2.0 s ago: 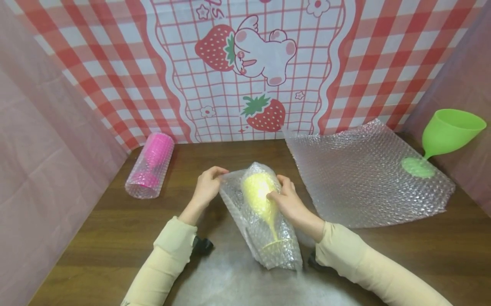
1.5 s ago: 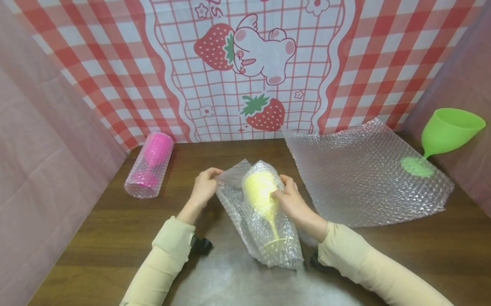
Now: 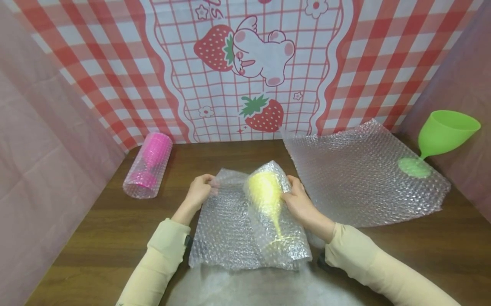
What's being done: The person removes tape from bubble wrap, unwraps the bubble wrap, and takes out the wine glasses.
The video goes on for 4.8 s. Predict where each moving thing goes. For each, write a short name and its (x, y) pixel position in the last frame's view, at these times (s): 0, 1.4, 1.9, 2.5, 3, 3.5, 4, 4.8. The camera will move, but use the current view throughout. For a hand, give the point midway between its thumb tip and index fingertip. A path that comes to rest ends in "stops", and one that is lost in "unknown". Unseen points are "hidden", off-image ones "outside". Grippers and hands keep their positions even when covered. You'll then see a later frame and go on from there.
yellow plastic wine glass: (270, 205) (272, 206) (274, 207) (277, 205) (279, 204) stops
left hand: (219, 184) (230, 170) (229, 170) (222, 170) (217, 169) (213, 169) (207, 168) (202, 168)
right hand: (291, 183) (264, 174) (273, 174) (282, 168) (290, 166) (292, 163) (296, 168) (298, 171)

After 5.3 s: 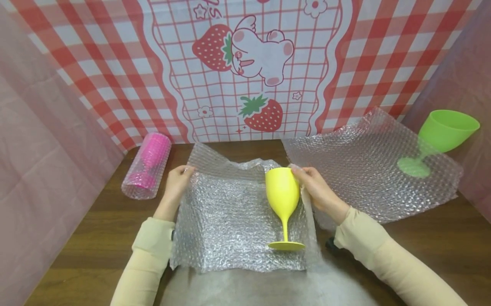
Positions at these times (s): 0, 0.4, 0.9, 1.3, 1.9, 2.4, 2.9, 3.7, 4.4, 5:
yellow plastic wine glass: (284, 203) (286, 203) (289, 201) (289, 200) (293, 199) (297, 198) (283, 199) stops
left hand: (199, 168) (196, 169) (193, 170) stops
right hand: (297, 175) (306, 173) (309, 169) (317, 165) (317, 169) (317, 171) (315, 166) (327, 163) (288, 184) (292, 193)

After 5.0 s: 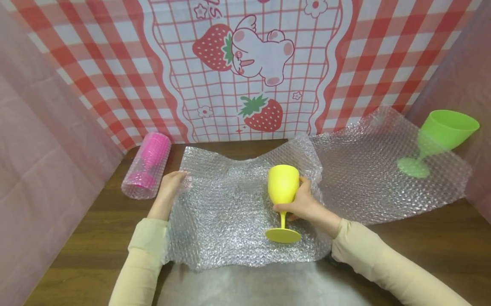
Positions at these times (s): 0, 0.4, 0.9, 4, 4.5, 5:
yellow plastic wine glass: (283, 199) (287, 196) (301, 181) hidden hidden outside
left hand: (191, 173) (191, 173) (192, 173) (206, 176) stops
right hand: (293, 192) (299, 192) (310, 183) unknown

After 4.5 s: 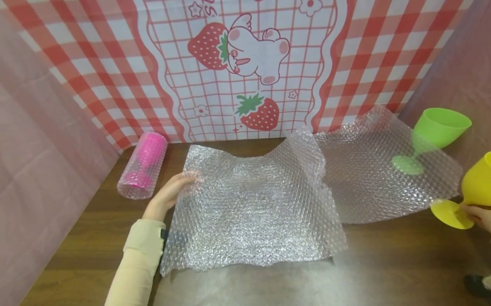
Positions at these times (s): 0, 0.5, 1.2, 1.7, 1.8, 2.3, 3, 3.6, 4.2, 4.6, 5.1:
clear bubble wrap sheet: (254, 207) (253, 208) (254, 211) (257, 213) (258, 213) (287, 183) (339, 169) (355, 167) (355, 171) (355, 170) (360, 169)
left hand: (203, 176) (201, 177) (199, 188) (199, 193) (198, 192) (216, 188) (260, 169) (282, 165) (289, 166) (283, 165) (264, 160)

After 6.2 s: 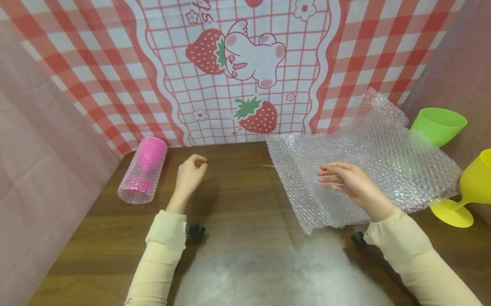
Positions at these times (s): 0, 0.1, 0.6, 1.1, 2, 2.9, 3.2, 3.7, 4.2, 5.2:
pink wine glass in bubble wrap: (143, 170) (143, 170) (143, 170) (138, 170) (149, 173) (174, 175) (179, 174) (191, 176) (206, 178) (234, 188)
left hand: (211, 161) (204, 159) (162, 158) (141, 166) (152, 174) (174, 175) (178, 175) (190, 177) (204, 180) (232, 192)
right hand: (327, 167) (322, 168) (304, 171) (287, 175) (267, 182) (256, 180) (248, 178) (238, 178) (237, 173) (239, 172)

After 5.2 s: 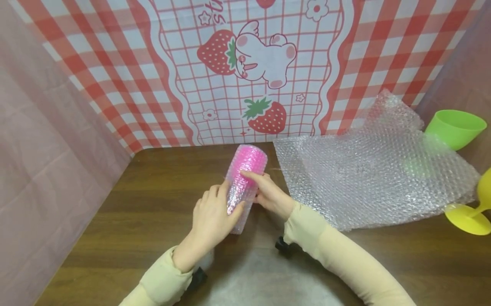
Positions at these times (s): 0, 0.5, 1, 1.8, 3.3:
pink wine glass in bubble wrap: (242, 188) (248, 201) (257, 212) (267, 229) (267, 235)
left hand: (240, 192) (240, 188) (243, 181) (257, 186) (256, 193)
right hand: (247, 172) (253, 184) (261, 192) (270, 209) (280, 202)

